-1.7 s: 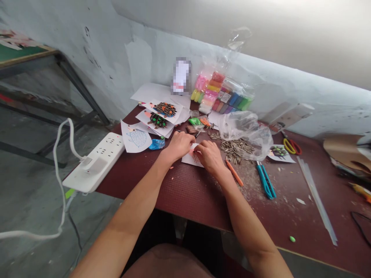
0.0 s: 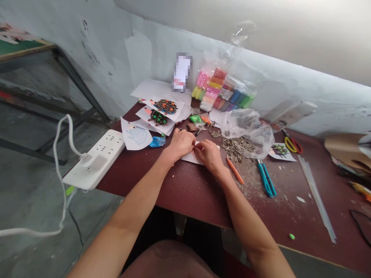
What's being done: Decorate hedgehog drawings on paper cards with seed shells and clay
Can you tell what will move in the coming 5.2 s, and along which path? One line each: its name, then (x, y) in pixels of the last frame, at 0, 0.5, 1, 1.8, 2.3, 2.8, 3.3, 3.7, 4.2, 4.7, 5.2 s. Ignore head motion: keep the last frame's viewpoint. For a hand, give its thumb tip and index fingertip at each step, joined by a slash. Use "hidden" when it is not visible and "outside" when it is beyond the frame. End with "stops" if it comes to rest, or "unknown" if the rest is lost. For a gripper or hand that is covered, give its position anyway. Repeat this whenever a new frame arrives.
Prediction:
tiny dark clay piece: (195, 146) (198, 143) (201, 140) (201, 140) (200, 142) (194, 149) stops
left hand: (192, 145)/(193, 145) (192, 144)/(194, 144) (198, 145)/(205, 141) (197, 141)/(204, 140) (193, 137)/(196, 138) (193, 140)/(191, 140) stops
right hand: (196, 148)/(195, 150) (200, 143)/(198, 145) (199, 140)/(200, 142) (201, 142)/(199, 142) (199, 142)/(199, 144) (203, 152)/(195, 149) (200, 152)/(193, 147) (199, 152)/(193, 150) (199, 152)/(193, 150) stops

